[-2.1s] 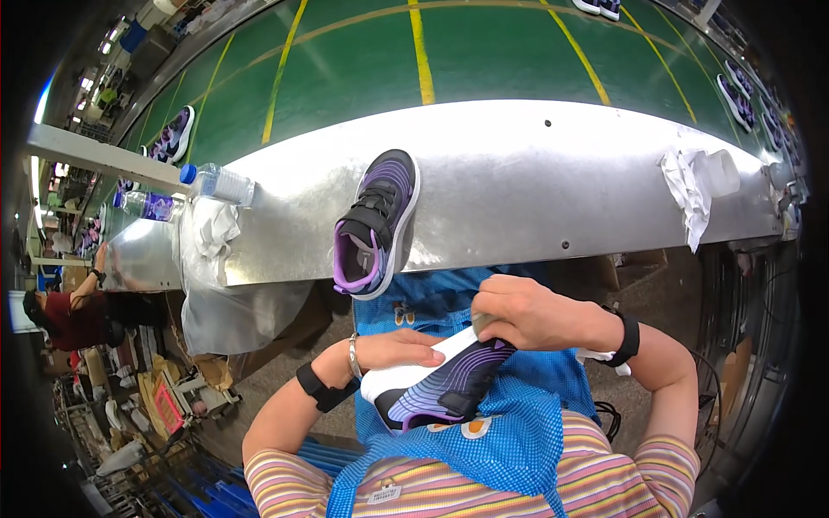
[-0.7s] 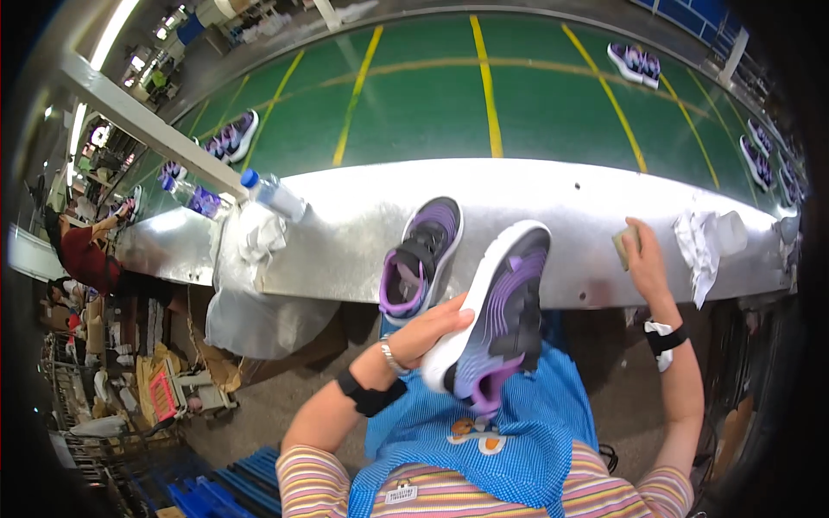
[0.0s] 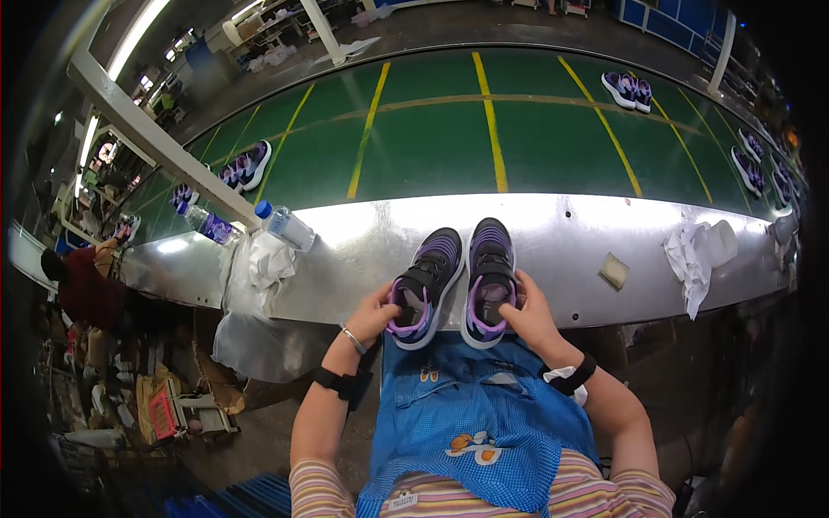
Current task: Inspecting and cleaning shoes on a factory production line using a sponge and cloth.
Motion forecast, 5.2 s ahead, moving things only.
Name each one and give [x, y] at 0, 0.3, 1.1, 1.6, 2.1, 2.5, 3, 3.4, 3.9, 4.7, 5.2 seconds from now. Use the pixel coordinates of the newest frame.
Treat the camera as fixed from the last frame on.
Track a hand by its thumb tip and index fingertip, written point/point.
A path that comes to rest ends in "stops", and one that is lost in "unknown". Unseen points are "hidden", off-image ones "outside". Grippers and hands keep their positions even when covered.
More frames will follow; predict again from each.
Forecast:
black and purple sneaker: [426, 285] [439, 294] [446, 292] [438, 303] [433, 340] [436, 331] [439, 312] [448, 303] [436, 290] stops
black and purple sneaker: [490, 281] [505, 292] [514, 294] [522, 309] [523, 346] [530, 334] [539, 314] [541, 312] [503, 338] [442, 400] [454, 417]
beige sponge block: [614, 271] [614, 271] [614, 271] [614, 271] [614, 271] [614, 271] [614, 271] [614, 271] [614, 271] [552, 323] [511, 361]
left hand: [404, 314]/[410, 292] [421, 332]/[432, 307] [422, 338]/[433, 308] [415, 351]/[408, 306] [415, 375]/[393, 327] [415, 371]/[397, 326] [419, 353]/[396, 306] [428, 348]/[408, 299] [499, 326]/[476, 279] [477, 372]/[482, 355] [491, 408]/[498, 386]
right hand: [499, 306]/[514, 273] [517, 322]/[503, 304] [519, 330]/[515, 303] [533, 341]/[542, 302] [539, 372]/[551, 336] [547, 370]/[555, 329] [552, 353]/[566, 312] [557, 351]/[567, 312] [509, 384]/[530, 341] [545, 332]/[543, 327] [496, 372]/[508, 367]

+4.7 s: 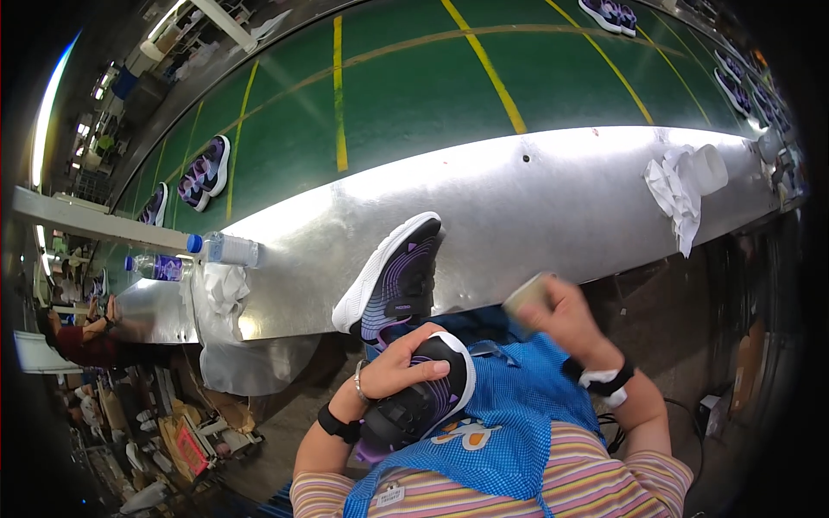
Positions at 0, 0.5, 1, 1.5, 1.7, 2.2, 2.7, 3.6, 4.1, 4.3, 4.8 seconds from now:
black and purple sneaker: [418, 404] [436, 417] [427, 415] [436, 423] [433, 424] [437, 427] [438, 425] [450, 390] [487, 349] [484, 352] [479, 360]
beige sponge block: [527, 298] [485, 353] [495, 365] [490, 373] [498, 383] [505, 383] [506, 375] [565, 232] stops
small white cloth: [659, 185] [659, 185] [659, 185] [659, 185] [659, 185] [659, 185] [659, 185] [659, 185] [655, 179] [679, 175] [706, 193]
left hand: [449, 370]/[454, 344] [472, 404]/[480, 371] [461, 392]/[464, 368] [477, 403]/[479, 377] [470, 405]/[473, 380] [474, 409]/[477, 384] [471, 402]/[474, 377] [449, 387]/[454, 359] [488, 370]/[490, 347] [475, 362]/[478, 338] [478, 349]/[478, 325]
right hand: [520, 310]/[519, 301] [470, 366]/[484, 355] [480, 376]/[486, 367] [473, 387]/[487, 374] [482, 391]/[490, 379] [490, 396]/[494, 385] [491, 392]/[493, 383] [586, 217]/[593, 201] [646, 174]/[650, 172] [685, 160]/[684, 161] [700, 170]/[697, 167]

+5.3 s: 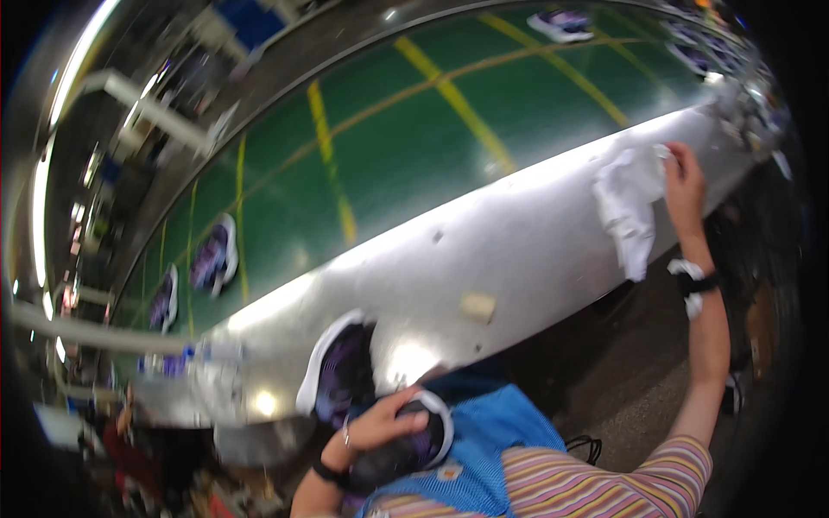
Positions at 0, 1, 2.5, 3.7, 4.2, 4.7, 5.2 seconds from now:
black and purple sneaker: [408, 443] [402, 468] [402, 478] [398, 477] [402, 484] [392, 480] [396, 482]
small white cloth: [665, 158] [447, 436] [437, 442] [448, 441] [421, 423] [439, 446] [424, 445]
left hand: [428, 423]/[434, 403] [430, 445]/[434, 426] [429, 455]/[430, 433] [418, 461]/[422, 437] [426, 471]/[431, 439] [407, 464]/[409, 438] [413, 468]/[415, 441]
right hand: [661, 159]/[656, 153] [443, 433]/[441, 425] [421, 440]/[422, 435] [432, 437]/[430, 431] [407, 420]/[410, 417] [420, 437]/[419, 431] [409, 454]/[412, 443]

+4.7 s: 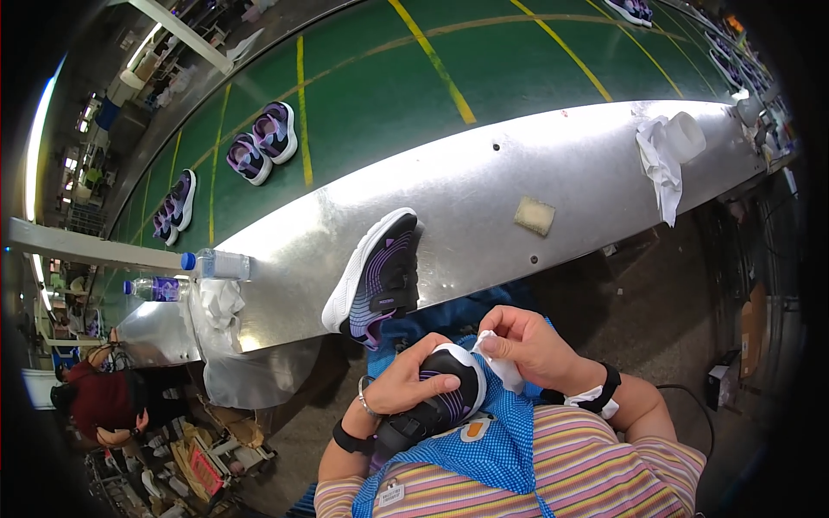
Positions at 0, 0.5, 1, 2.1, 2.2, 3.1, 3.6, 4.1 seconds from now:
black and purple sneaker: [377, 277] [377, 277] [377, 277] [377, 277] [377, 277] [377, 277] [362, 275] [399, 230]
black and purple sneaker: [433, 407] [435, 410] [435, 413] [442, 417] [438, 414] [440, 314] [436, 253] [460, 224]
small white cloth: [499, 359] [479, 359] [491, 366] [463, 367] [483, 317] [608, 197] stops
left hand: [460, 382]/[457, 354] [463, 388]/[462, 358] [465, 394]/[473, 363] [478, 398]/[485, 364] [471, 399]/[477, 363] [460, 238]/[450, 223] [363, 317]/[334, 267] [393, 274]/[392, 267]
right hand: [485, 344]/[480, 339] [467, 367]/[469, 355] [488, 379]/[481, 373] [459, 379]/[455, 370] [477, 308]/[473, 303] [535, 288]/[540, 230] [446, 309]/[457, 250] [438, 301]/[411, 284]

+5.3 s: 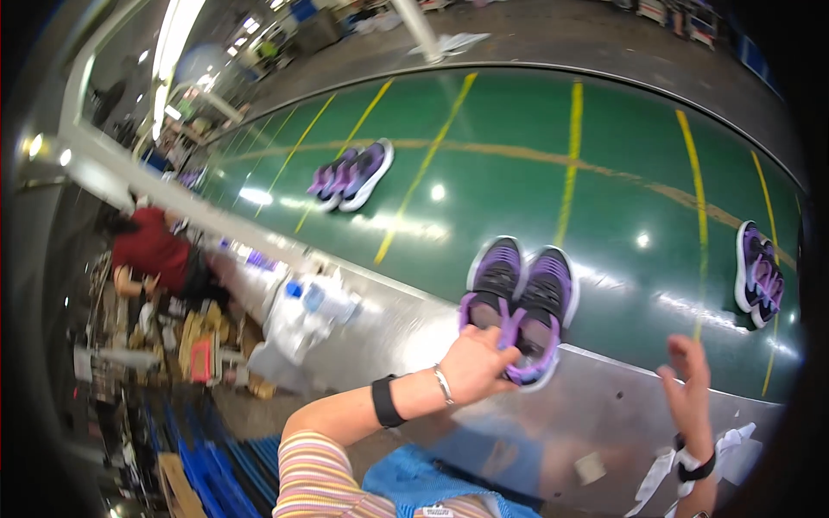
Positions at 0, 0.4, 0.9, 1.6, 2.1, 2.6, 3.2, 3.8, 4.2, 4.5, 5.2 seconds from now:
black and purple sneaker: [492, 287] [468, 406] [480, 410] [468, 416] [455, 429] [449, 432] [484, 418] [485, 411] [477, 399] [496, 376] [540, 392]
black and purple sneaker: [541, 311] [517, 431] [534, 438] [521, 440] [521, 474] [529, 478] [529, 445] [546, 435] [550, 427] [565, 408] [595, 390]
left hand: [513, 388]/[510, 362] [484, 470]/[499, 432] [456, 427]/[476, 415] [454, 423]/[471, 406] [434, 435]/[448, 408] [412, 429]/[427, 409] [458, 441]/[464, 399] [470, 396]/[484, 380] [455, 381]/[476, 373] [468, 360]/[489, 367] [495, 379]/[502, 366]
right hand: [665, 378]/[674, 341] [537, 446]/[577, 411] [540, 460]/[546, 441] [523, 454]/[526, 434] [529, 487]/[550, 461] [534, 499]/[562, 478] [524, 467]/[564, 436] [560, 442]/[573, 417] [568, 430]/[573, 409] [592, 414]/[575, 396] [539, 442]/[540, 428]

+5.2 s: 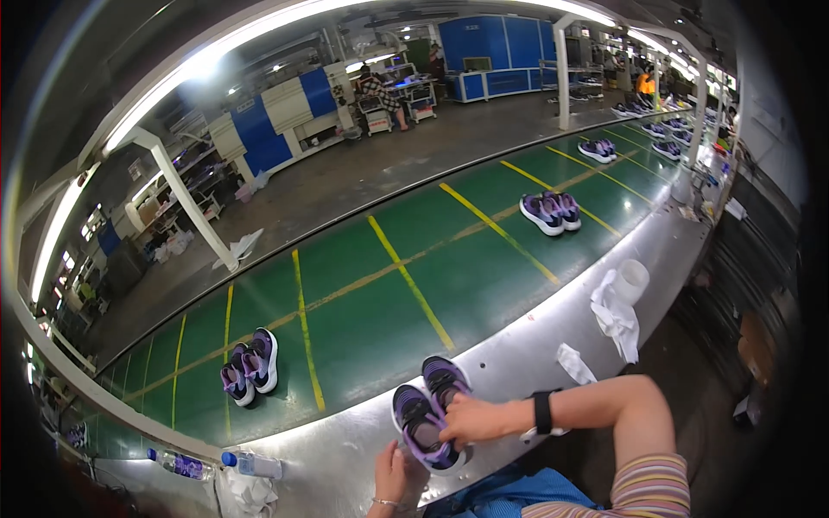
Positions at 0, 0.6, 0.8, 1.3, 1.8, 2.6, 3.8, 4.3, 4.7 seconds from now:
black and purple sneaker: [421, 425] [441, 218] stops
black and purple sneaker: [448, 388] [460, 202] [466, 210] stops
black and purple sneaker: [238, 376] [241, 359] [242, 366] [308, 385] [391, 449] [409, 473] [400, 510] [382, 470] [394, 470]
black and purple sneaker: [263, 360] [270, 358] [270, 365] [346, 382] [441, 433] [460, 453] [481, 473] [454, 430] [450, 434]
left hand: [396, 451]/[395, 443] [270, 403]/[253, 385] [275, 408]/[258, 395] [355, 435]/[334, 425] [425, 491]/[397, 467] [417, 507]/[415, 484] outside/[374, 502] [378, 503]/[363, 473] [374, 476]/[363, 460]
right hand: [459, 449]/[449, 443] [466, 234]/[454, 210] [439, 232]/[431, 215] [548, 291]/[575, 312] [515, 427]/[514, 392] [474, 464]/[460, 458] [504, 486]/[503, 454] [488, 451]/[478, 418] [473, 427]/[469, 407]

